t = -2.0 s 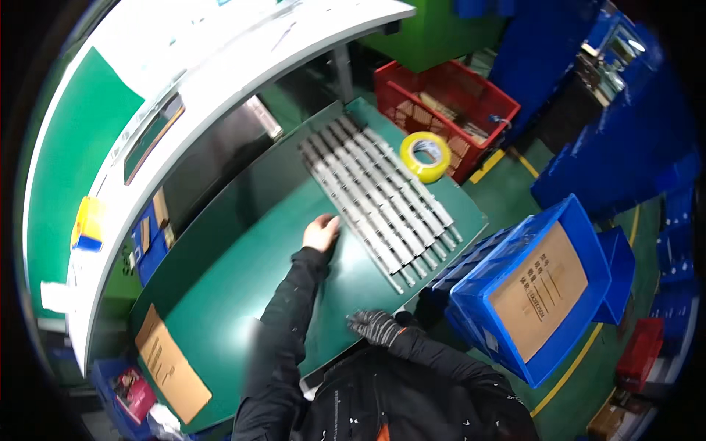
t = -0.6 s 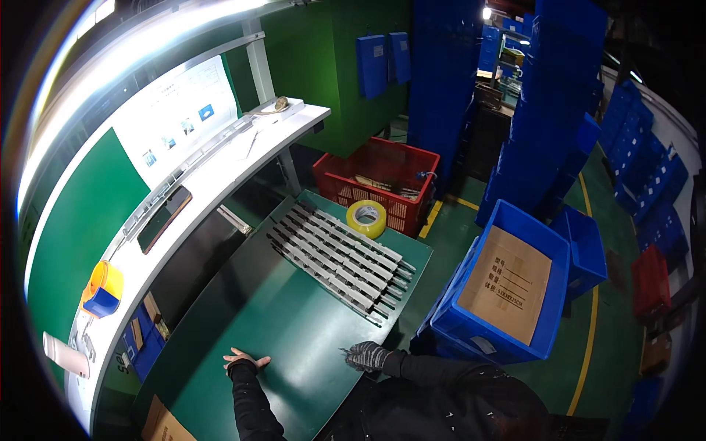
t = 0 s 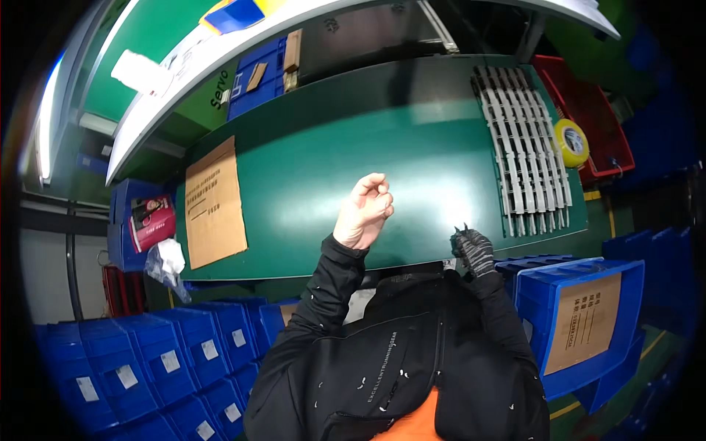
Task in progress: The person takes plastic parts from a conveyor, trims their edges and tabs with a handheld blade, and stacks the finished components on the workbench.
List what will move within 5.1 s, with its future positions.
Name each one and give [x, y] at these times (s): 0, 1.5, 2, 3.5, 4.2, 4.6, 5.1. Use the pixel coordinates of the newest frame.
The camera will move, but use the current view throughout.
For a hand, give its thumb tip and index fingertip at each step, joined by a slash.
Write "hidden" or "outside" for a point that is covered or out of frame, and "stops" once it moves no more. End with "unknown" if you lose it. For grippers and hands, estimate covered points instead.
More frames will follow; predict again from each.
long gray ribbed plastic part: hidden hidden hidden hidden [368, 109] [362, 202] [347, 193]
long gray ribbed plastic part: hidden hidden hidden hidden [391, 100] [387, 188] [387, 188]
small handheld trimming blade: [464, 230] [465, 231] [466, 232] hidden [452, 244] [439, 217] [419, 215]
left hand: [385, 205]/[381, 174] [391, 217]/[378, 203] [387, 214]/[375, 201] [370, 53]/[368, 43] [370, 171]/[369, 164] [362, 215]/[345, 198] [358, 224]/[342, 203]
right hand: [458, 238]/[456, 239] [457, 240]/[454, 241] [457, 239]/[455, 241] [447, 267]/[444, 264] [446, 247]/[447, 249] [436, 228]/[432, 229] [423, 225]/[418, 229]

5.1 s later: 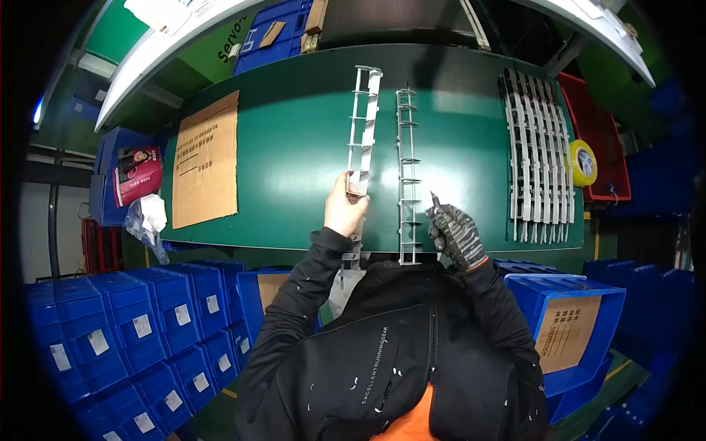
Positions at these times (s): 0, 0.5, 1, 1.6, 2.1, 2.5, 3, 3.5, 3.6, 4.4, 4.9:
long gray ribbed plastic part: [360, 165] [412, 211] [386, 221] [393, 222] [394, 222] [394, 226] [434, 209] [441, 210] [442, 211] [444, 211] [425, 210]
small handheld trimming blade: [436, 202] [471, 164] [438, 192] [447, 200] [423, 222] [469, 189] [526, 159] [452, 202] [446, 209] [450, 210] [442, 211]
left hand: [367, 200]/[352, 175] [355, 241]/[369, 219] [386, 233]/[394, 216] [388, 231]/[399, 222] [394, 228]/[404, 216] [392, 218]/[406, 216] [387, 240]/[402, 226] [394, 245]/[413, 231] [395, 243]/[412, 232] [398, 239]/[414, 230] [403, 237]/[408, 233]
right hand: [439, 212]/[431, 216] [450, 174]/[444, 178] [445, 202]/[439, 203] [452, 212]/[445, 212] [429, 226]/[435, 223] [469, 198]/[451, 201] [528, 165]/[500, 161] [458, 208]/[450, 206] [451, 215]/[444, 211] [453, 216]/[446, 215] [455, 218]/[448, 217]

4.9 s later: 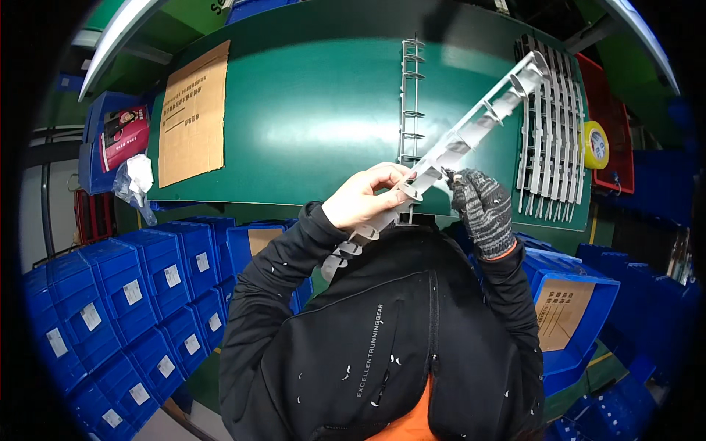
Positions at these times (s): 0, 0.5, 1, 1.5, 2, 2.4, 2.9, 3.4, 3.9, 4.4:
long gray ribbed plastic part: [430, 171] [420, 173] [425, 161] [473, 152] [434, 125] [445, 122] [455, 148] [403, 120] [379, 110] [371, 107]
small handheld trimming blade: [449, 174] [457, 177] [433, 184] [475, 158] [421, 167] [417, 177] [472, 149] [413, 173] [409, 148] hidden
left hand: [404, 199]/[408, 195] [407, 205]/[419, 196] [415, 198]/[413, 189] [402, 192]/[403, 159] [389, 166]/[396, 176] [397, 165]/[399, 174] [394, 173]/[398, 189] [356, 151]/[384, 156] [337, 140]/[365, 146] [329, 124]/[332, 118]
right hand: [462, 184]/[455, 182] [465, 183]/[459, 182] [443, 191]/[442, 188] [457, 165]/[460, 145] [424, 178]/[422, 169] [420, 194]/[416, 195] [456, 155]/[447, 155] [424, 179]/[417, 170] [412, 154]/[419, 154] [413, 158]/[420, 146]

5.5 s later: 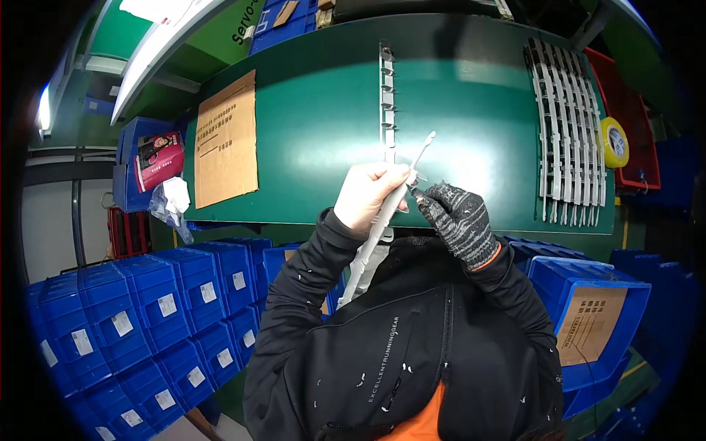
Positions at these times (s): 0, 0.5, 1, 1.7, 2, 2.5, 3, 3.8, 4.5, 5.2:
long gray ribbed plastic part: [373, 237] [371, 243] [231, 209] [435, 179] [412, 198] [390, 192] [388, 195] [397, 185] [399, 192] [474, 135]
small handheld trimming blade: [416, 192] [488, 177] [479, 173] [542, 148] [479, 132] [420, 192] [436, 180] [448, 169] [468, 160] [570, 112]
left hand: [406, 171]/[414, 179] [415, 181]/[419, 193] [139, 168]/[160, 197] [283, 199]/[302, 203] [419, 175]/[439, 196] [391, 159]/[417, 173] [390, 160]/[417, 174] [396, 163]/[403, 175] [406, 169]/[401, 183] [371, 199]/[372, 216]
right hand: [423, 204]/[425, 201] [483, 178]/[487, 176] [466, 177]/[458, 183] [516, 147]/[510, 145] [453, 147]/[445, 147] [424, 202]/[432, 200] [442, 191]/[446, 192] [460, 177]/[448, 185] [473, 169]/[457, 189] [570, 112]/[560, 106]

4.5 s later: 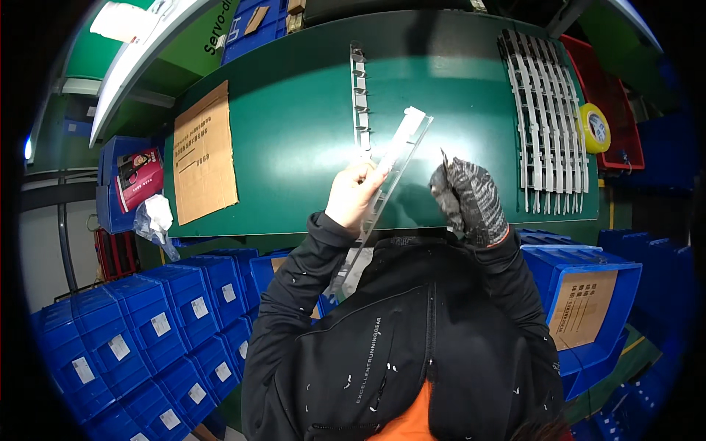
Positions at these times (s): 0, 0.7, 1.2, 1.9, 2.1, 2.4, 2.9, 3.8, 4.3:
long gray ribbed plastic part: [377, 196] [451, 135] [419, 130] [430, 126] [430, 127] [427, 125] [418, 135] [506, 130] [476, 133]
small handheld trimming blade: [446, 160] [550, 105] [401, 197] [421, 185] [417, 175] [416, 180] [437, 155] [472, 159] [485, 161]
left hand: [383, 172]/[379, 186] [350, 204]/[352, 221] [364, 176]/[364, 204] [380, 172]/[380, 200] [389, 180]/[391, 201] [392, 183]/[396, 197] [409, 189]/[403, 191] [455, 138]/[467, 121] [350, 171]/[337, 162]
right hand: [451, 169]/[436, 189] [549, 106]/[539, 99] [416, 201]/[414, 198] [434, 195]/[428, 192] [430, 186]/[427, 182] [427, 190]/[430, 185] [433, 170]/[428, 171] [501, 185]/[508, 172] [484, 165]/[488, 159]

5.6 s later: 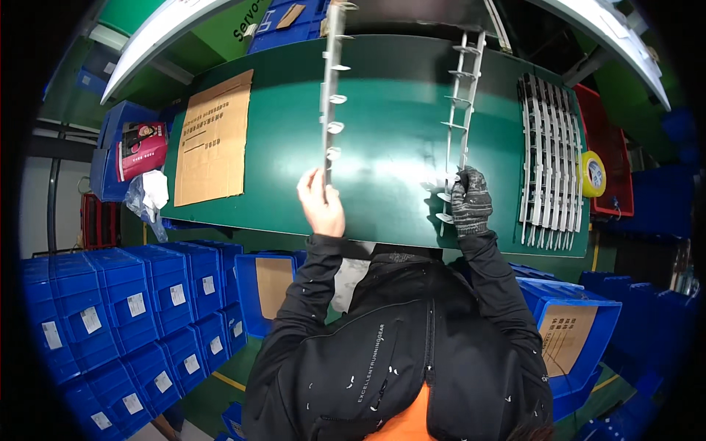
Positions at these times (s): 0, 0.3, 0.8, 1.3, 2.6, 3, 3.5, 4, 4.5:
long gray ribbed plastic part: [332, 99] [400, 163] [425, 192] [355, 155] [278, 116] [384, 161] [432, 186] stops
long gray ribbed plastic part: [460, 123] [453, 169] [450, 193] [462, 177] [355, 215] [467, 169] [455, 191] stops
small handheld trimming blade: [463, 173] [464, 184] [465, 206] [475, 198] hidden [474, 189] [472, 207] stops
left hand: [327, 189]/[321, 171] [394, 178]/[397, 168] [415, 190]/[422, 182] [344, 183]/[341, 174] [281, 195]/[278, 183] [375, 182]/[371, 182] [426, 187]/[429, 185] stops
right hand: [461, 182]/[463, 170] [458, 195]/[457, 191] [457, 218]/[446, 210] [467, 212]/[465, 202] [409, 225]/[404, 216] [473, 200]/[480, 195] [461, 216]/[453, 214] stops

